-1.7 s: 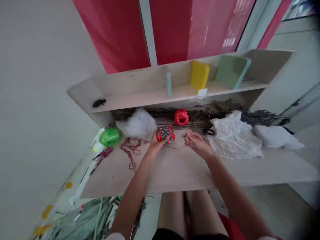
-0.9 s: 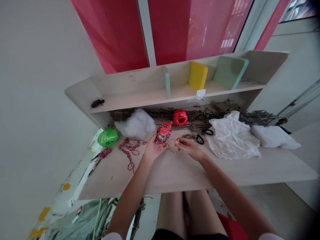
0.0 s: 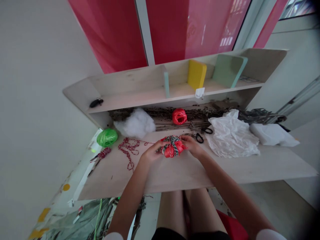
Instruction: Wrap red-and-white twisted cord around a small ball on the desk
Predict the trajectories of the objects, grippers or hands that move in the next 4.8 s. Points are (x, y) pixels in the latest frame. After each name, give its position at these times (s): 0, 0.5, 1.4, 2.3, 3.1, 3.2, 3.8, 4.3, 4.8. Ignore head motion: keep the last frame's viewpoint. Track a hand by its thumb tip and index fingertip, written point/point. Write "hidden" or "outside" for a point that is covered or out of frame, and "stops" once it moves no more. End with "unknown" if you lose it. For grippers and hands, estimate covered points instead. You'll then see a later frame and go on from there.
red ball wrapped in patterned cord: (171, 147) (175, 152) (163, 134) (163, 135) (162, 135) (160, 133) (165, 139) (168, 139) (168, 136)
left hand: (167, 143)/(169, 140) (174, 154)/(175, 143) (157, 131)/(160, 129) (159, 131)/(163, 133) (156, 131)/(162, 130) (154, 130)/(162, 130) (160, 135)/(162, 132) (162, 136)/(164, 132) (162, 133)/(164, 130)
right hand: (175, 140)/(179, 144) (179, 135)/(178, 141) (175, 137)/(175, 139) (176, 137)/(179, 138) (173, 139)/(175, 140) (172, 141)/(174, 143) (174, 141)/(176, 137) (172, 145)/(174, 147) (172, 144)/(173, 148)

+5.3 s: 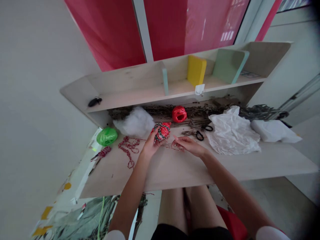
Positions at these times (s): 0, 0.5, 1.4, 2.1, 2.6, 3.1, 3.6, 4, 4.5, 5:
red ball wrapped in patterned cord: (162, 132) (160, 131) (164, 131) (170, 136) (174, 142) (179, 149) (178, 150) (177, 151) (178, 153) (180, 157)
left hand: (158, 129)/(160, 126) (156, 130)/(157, 125) (163, 131)/(163, 127) (165, 135)/(167, 131) (174, 146)/(176, 138) (180, 157)/(181, 143) (180, 157)/(178, 141) (179, 160)/(181, 145) (178, 164)/(181, 148) (180, 170)/(185, 152)
right hand: (174, 139)/(173, 148) (172, 144)/(176, 144) (176, 135)/(175, 139) (173, 142)/(176, 146) (175, 142)/(178, 143) (172, 137)/(174, 135) (174, 129)/(175, 127) (180, 123)/(179, 120) (179, 123)/(182, 122) (170, 124)/(174, 124)

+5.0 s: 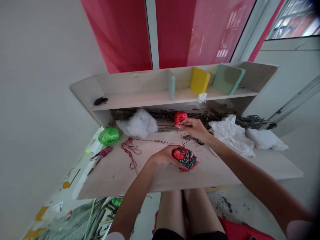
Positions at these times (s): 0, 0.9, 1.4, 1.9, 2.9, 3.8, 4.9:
red ball wrapped in patterned cord: (185, 159) (177, 145) (178, 143) (174, 139) (178, 136) (179, 139) (179, 140)
left hand: (185, 171)/(188, 154) (181, 154)/(178, 140) (176, 148)/(177, 133) (174, 143)/(174, 132) (168, 133)/(166, 132) (164, 131)/(166, 140) (165, 130)/(166, 138)
right hand: (177, 126)/(179, 127) (191, 136)/(194, 141) (186, 132)/(186, 136) (186, 147)/(191, 153) (183, 135)/(182, 137) (183, 139)/(184, 143) (183, 139)/(184, 142)

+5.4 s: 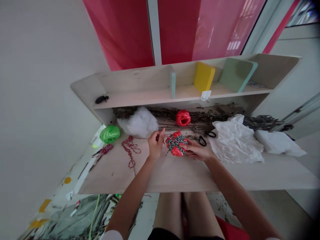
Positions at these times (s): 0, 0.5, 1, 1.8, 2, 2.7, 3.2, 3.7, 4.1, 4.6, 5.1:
red ball wrapped in patterned cord: (176, 143) (175, 144) (176, 142) (177, 142) (176, 140) (174, 140) (165, 134) (166, 135) (170, 140) (180, 151) (183, 150)
left hand: (164, 131)/(163, 138) (161, 130)/(161, 138) (163, 131)/(161, 131) (170, 134)/(172, 137) (177, 139)/(174, 136) (173, 140)/(172, 134) (163, 131)/(163, 126) (162, 131)/(165, 126) (165, 134)/(170, 131) (184, 159)/(182, 144) (188, 161)/(182, 143)
right hand: (181, 147)/(178, 143) (179, 148)/(178, 144) (180, 146)/(179, 142) (178, 146)/(178, 140) (178, 146)/(178, 140) (186, 141)/(188, 146) (190, 142)/(190, 148) (185, 139)/(184, 144) (182, 142)/(183, 146) (183, 138)/(185, 143) (183, 136)/(187, 144)

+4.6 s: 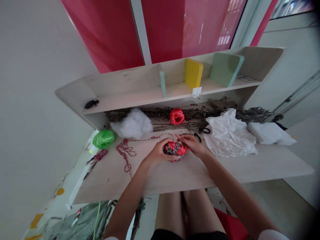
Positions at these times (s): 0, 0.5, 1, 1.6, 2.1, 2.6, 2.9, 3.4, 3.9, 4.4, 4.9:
red ball wrapped in patterned cord: (175, 151) (178, 150) (180, 150) (172, 143) (165, 136) (160, 134) (155, 132) (170, 143) (161, 134) (162, 135) (172, 140)
left hand: (179, 158)/(177, 143) (184, 161)/(177, 142) (186, 159)/(178, 142) (173, 148)/(172, 137) (166, 142)/(161, 127) (162, 137)/(159, 127) (159, 134)/(152, 126) (174, 148)/(172, 137) (167, 136)/(162, 131) (170, 139)/(161, 130) (177, 142)/(172, 135)
right hand: (177, 137)/(179, 142) (177, 136)/(182, 143) (176, 138)/(182, 146) (178, 137)/(181, 142) (176, 138)/(178, 141) (176, 139)/(179, 147) (174, 148)/(173, 154) (187, 128)/(190, 119) (189, 128)/(188, 131) (185, 131)/(192, 128) (176, 138)/(174, 136)

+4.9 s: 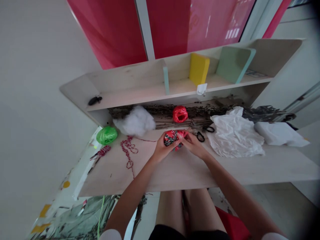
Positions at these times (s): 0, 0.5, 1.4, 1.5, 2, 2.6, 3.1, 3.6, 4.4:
red ball wrapped in patterned cord: (174, 139) (171, 140) (166, 136) (166, 136) (168, 136) (165, 136) (165, 137) (162, 138) (173, 150)
left hand: (179, 141)/(174, 134) (170, 132)/(170, 133) (167, 132)/(165, 130) (167, 132)/(165, 130) (162, 129)/(164, 129) (157, 128)/(166, 129) (161, 130)/(168, 131) (159, 133)/(166, 132) (174, 140)/(174, 141)
right hand: (178, 136)/(176, 134) (176, 138)/(174, 139) (172, 145)/(175, 152) (172, 146)/(176, 153) (170, 145)/(174, 152) (171, 144)/(176, 152) (172, 143)/(177, 151) (174, 140)/(177, 147) (176, 138)/(183, 146)

